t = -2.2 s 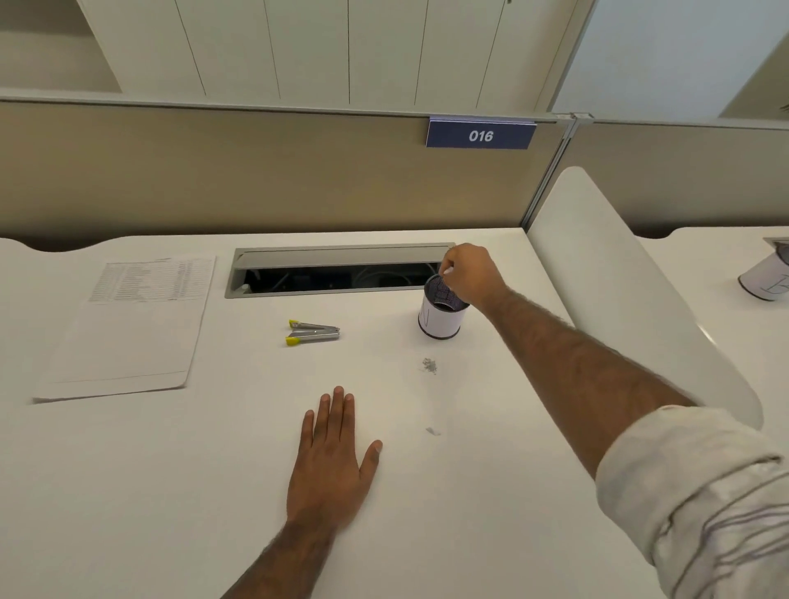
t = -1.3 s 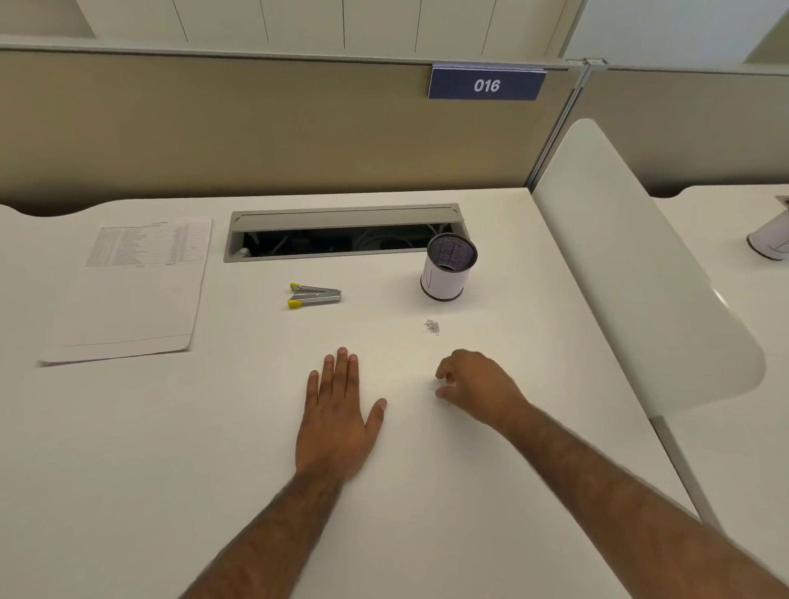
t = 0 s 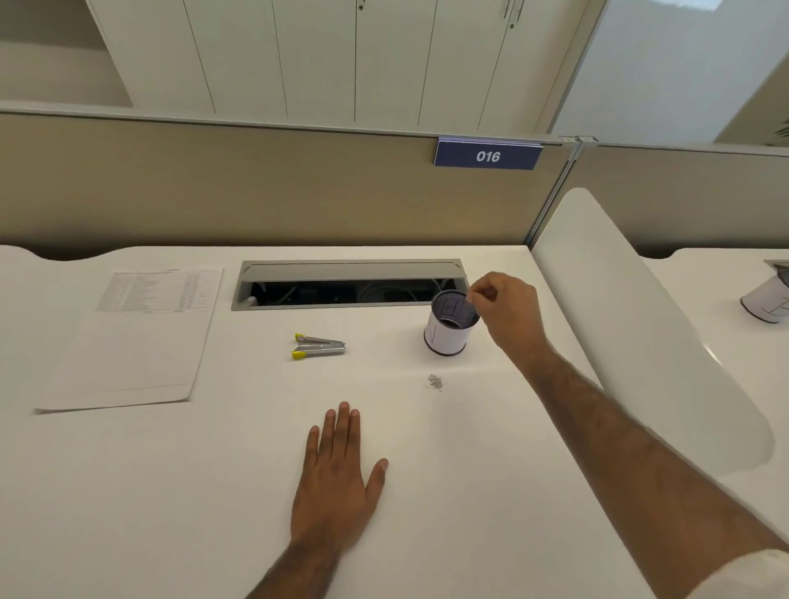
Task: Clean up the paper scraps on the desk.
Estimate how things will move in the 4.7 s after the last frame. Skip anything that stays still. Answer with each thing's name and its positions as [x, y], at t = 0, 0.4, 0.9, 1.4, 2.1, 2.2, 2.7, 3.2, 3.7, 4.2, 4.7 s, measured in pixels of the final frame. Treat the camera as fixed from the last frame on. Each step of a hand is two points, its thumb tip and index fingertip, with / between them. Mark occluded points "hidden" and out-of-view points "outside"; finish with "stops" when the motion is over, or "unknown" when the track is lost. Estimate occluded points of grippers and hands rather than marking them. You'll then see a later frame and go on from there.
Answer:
right hand: [475, 298]/[471, 299] [439, 385]/[437, 371] [444, 378]/[440, 385] [459, 372]/[461, 374] [471, 297]/[467, 303] [474, 298]/[466, 305] [458, 342]/[452, 339] [415, 416]/[436, 376] [422, 405]/[425, 370] [458, 405]/[424, 376] [427, 396]/[424, 393]

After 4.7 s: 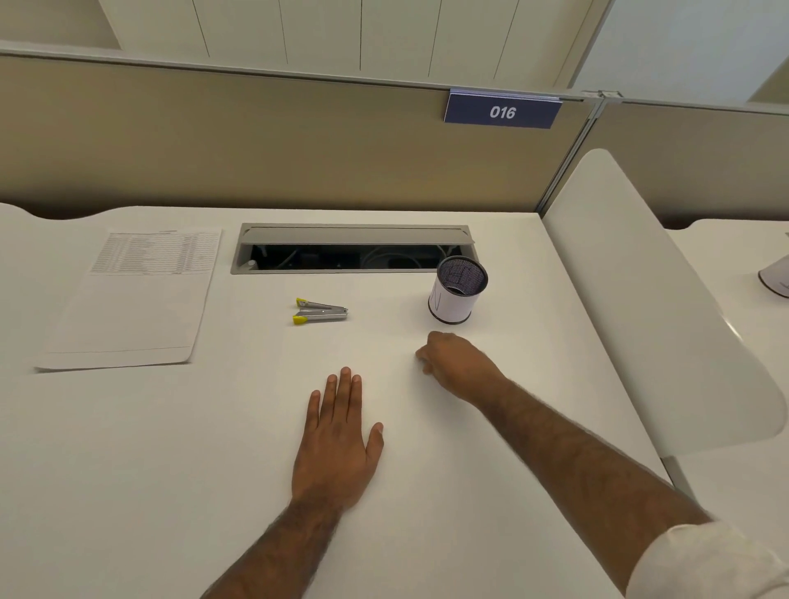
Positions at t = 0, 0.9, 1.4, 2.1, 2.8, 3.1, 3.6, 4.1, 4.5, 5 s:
right hand: [431, 364]/[427, 361] [464, 309]/[463, 310] [480, 270]/[468, 275] [470, 266]/[462, 270] [448, 269]/[449, 280] [434, 371]/[433, 381] [429, 366]/[425, 370] [431, 363]/[424, 370] [430, 362]/[428, 364] [481, 277]/[475, 281]

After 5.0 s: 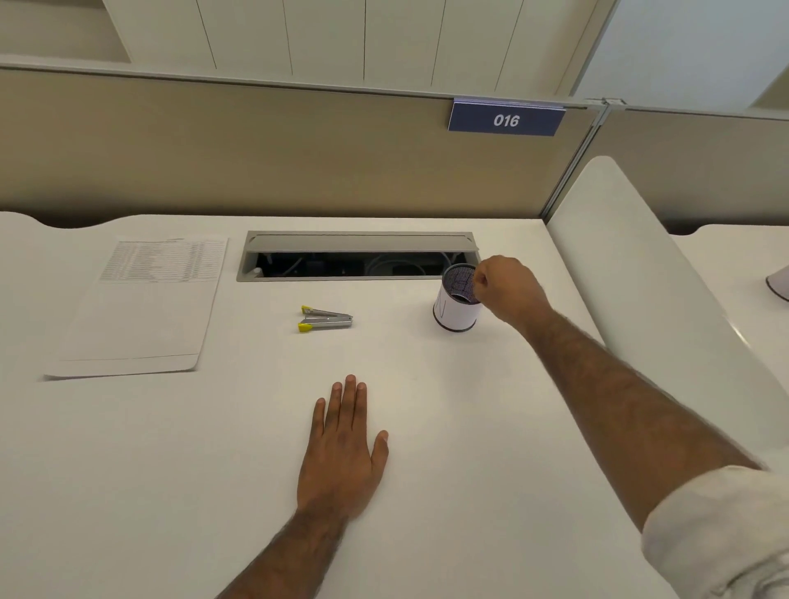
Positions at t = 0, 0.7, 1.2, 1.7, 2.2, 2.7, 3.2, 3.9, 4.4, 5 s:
right hand: [486, 284]/[480, 289] [457, 396]/[422, 372] [447, 393]/[415, 370] [450, 359]/[446, 360] [437, 360]/[437, 368] [443, 359]/[435, 361] [429, 404]/[434, 365] [448, 377]/[446, 370] [468, 362]/[464, 365] [462, 371]/[457, 374]

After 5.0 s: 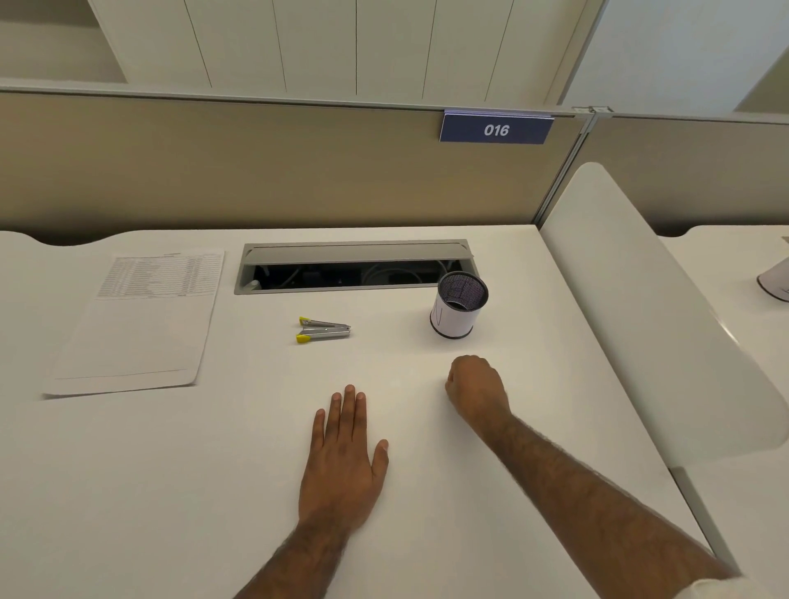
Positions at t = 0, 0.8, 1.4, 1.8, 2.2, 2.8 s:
right hand: [460, 378]/[456, 381] [454, 413]/[457, 375] [442, 397]/[450, 373] [477, 358]/[476, 358] [478, 368]/[465, 369] [467, 365]/[467, 370]

